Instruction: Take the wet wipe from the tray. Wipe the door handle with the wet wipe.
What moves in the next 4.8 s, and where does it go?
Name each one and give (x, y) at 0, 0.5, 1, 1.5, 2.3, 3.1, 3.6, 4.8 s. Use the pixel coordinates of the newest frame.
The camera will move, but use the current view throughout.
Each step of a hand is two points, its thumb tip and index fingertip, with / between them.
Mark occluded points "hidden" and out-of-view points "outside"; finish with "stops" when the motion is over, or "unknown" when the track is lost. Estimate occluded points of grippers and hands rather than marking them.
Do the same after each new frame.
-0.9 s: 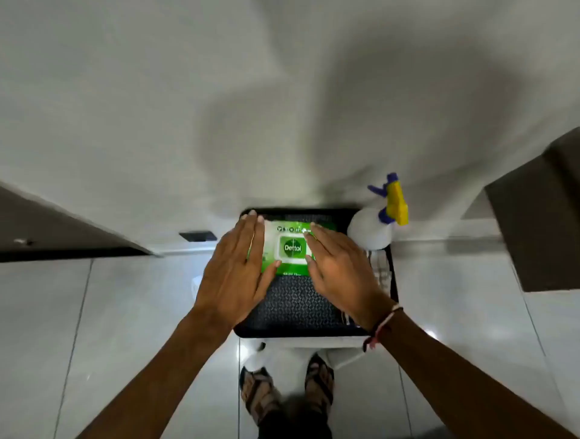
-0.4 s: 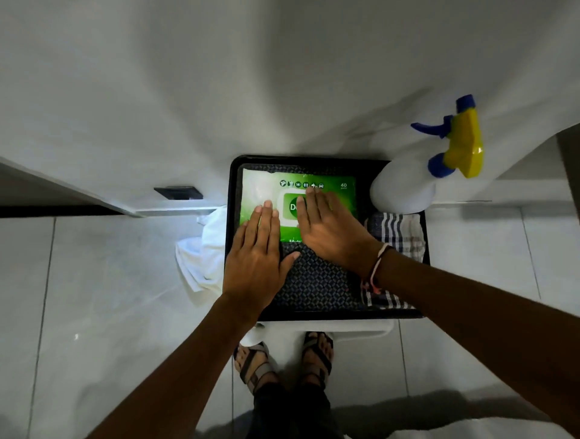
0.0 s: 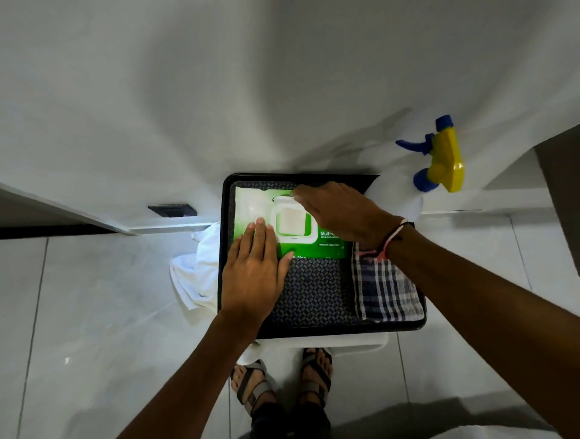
white folded wet wipe: (292, 221) (292, 219) outside hidden hidden hidden hidden hidden
green Dettol wipes pack with flip lid: (292, 222) (294, 224) (281, 203) stops
left hand: (289, 250)/(265, 227) (293, 220)/(283, 219) outside unknown
right hand: (301, 197)/(301, 198) (296, 199)/(290, 201) (39, 79)/outside unknown

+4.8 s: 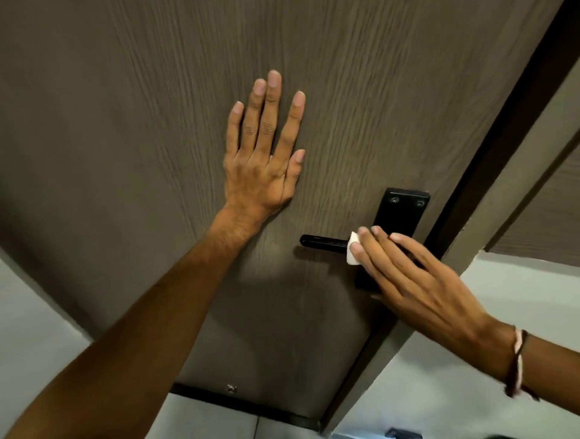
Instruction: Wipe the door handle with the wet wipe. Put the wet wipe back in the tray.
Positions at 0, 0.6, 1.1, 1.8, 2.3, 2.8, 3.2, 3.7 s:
white folded wet wipe: (353, 249) (375, 247) (360, 252) (382, 258) (389, 257) (293, 245) (491, 323) outside
left hand: (296, 141)/(288, 93) (297, 146)/(290, 96) (293, 144)/(283, 91) (296, 155)/(276, 104) (293, 158)/(275, 107) (284, 159)/(276, 109) (477, 332)/(442, 289) outside
right hand: (387, 269)/(365, 229) (390, 278)/(391, 227) (378, 277)/(369, 240) (354, 294)/(380, 248) (357, 299)/(383, 249) (312, 250)/(294, 231) (490, 320)/(485, 303) outside

